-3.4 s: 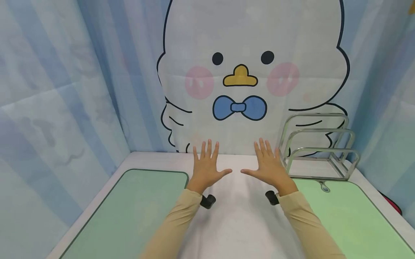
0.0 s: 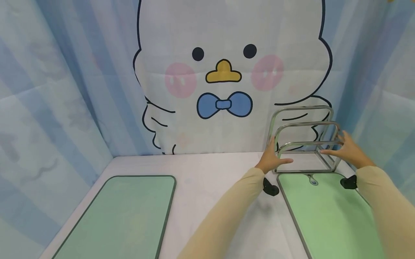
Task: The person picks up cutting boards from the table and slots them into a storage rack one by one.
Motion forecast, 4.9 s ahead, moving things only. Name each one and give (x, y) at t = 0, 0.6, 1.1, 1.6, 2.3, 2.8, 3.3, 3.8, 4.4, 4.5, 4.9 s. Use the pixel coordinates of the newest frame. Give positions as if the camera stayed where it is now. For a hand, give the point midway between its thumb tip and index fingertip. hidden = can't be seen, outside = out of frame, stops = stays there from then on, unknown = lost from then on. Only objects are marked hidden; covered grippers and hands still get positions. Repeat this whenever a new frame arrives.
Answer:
metal wire storage rack: (305, 140) (299, 141) (292, 142) (284, 142) (276, 142) (274, 143) (266, 143) (260, 143) (246, 144) (246, 143) (240, 144)
left hand: (283, 147) (275, 146) (268, 145) (260, 146) (251, 146) (250, 147) (242, 147) (235, 148) (222, 148) (221, 148) (215, 150)
right hand: (331, 139) (325, 137) (318, 138) (315, 140) (306, 143) (303, 145) (294, 145) (287, 146) (274, 146) (273, 147) (268, 148)

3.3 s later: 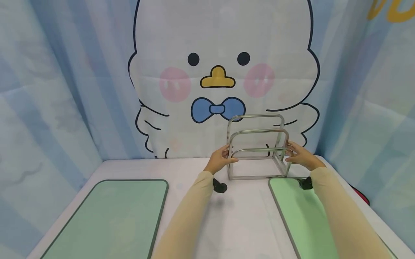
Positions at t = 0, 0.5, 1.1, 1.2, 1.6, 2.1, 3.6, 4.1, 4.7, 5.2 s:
metal wire storage rack: (259, 147) (252, 147) (240, 147) (239, 147) (233, 148) (226, 149) (214, 152) (214, 150) (215, 157) (218, 158)
left hand: (235, 151) (228, 152) (216, 151) (214, 152) (209, 153) (202, 154) (188, 157) (188, 156) (189, 163) (191, 163)
right hand: (284, 150) (278, 150) (266, 150) (265, 151) (260, 152) (254, 153) (241, 156) (242, 155) (244, 163) (247, 164)

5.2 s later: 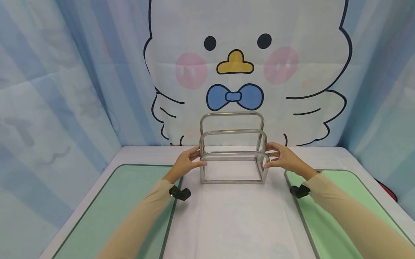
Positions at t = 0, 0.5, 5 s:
light green cutting board with hanging hole: (344, 214) (344, 214) (348, 190)
left hand: (207, 153) (203, 149) (298, 173)

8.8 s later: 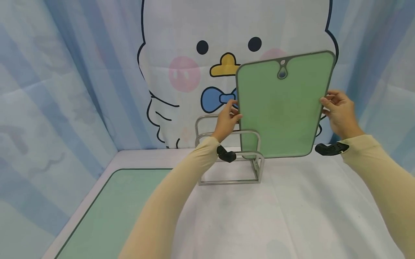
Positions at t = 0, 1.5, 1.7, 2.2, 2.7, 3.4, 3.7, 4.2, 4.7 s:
light green cutting board with hanging hole: (282, 108) (272, 110) (271, 110) (265, 110) (254, 111) (242, 112) (238, 113) (233, 113) (229, 113)
left hand: (243, 109) (234, 111) (233, 111) (228, 111) (218, 112) (207, 113) (204, 113) (199, 111) (194, 111)
right hand: (321, 96) (309, 105) (307, 105) (300, 106) (290, 105) (277, 106) (272, 105) (267, 107) (262, 108)

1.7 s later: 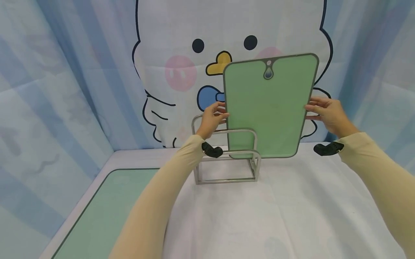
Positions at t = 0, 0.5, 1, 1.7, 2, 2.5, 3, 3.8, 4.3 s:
light green cutting board with hanging hole: (267, 109) (261, 109) (250, 109) (238, 111) (234, 111) (229, 111) (225, 112) stops
left hand: (229, 110) (224, 110) (214, 111) (204, 112) (200, 111) (195, 110) (190, 110) stops
right hand: (303, 104) (296, 104) (285, 104) (273, 104) (268, 104) (263, 105) (258, 106) stops

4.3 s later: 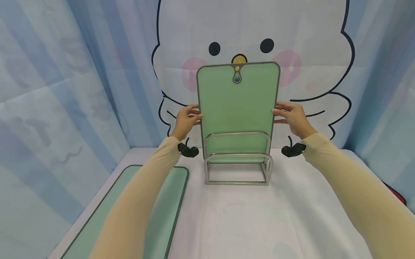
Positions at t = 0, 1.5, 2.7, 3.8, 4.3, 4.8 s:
left hand: (204, 110) (201, 114) (171, 148) (125, 177) (115, 185) (111, 195)
right hand: (272, 106) (278, 107) (215, 141) (178, 181) (180, 191) (179, 200)

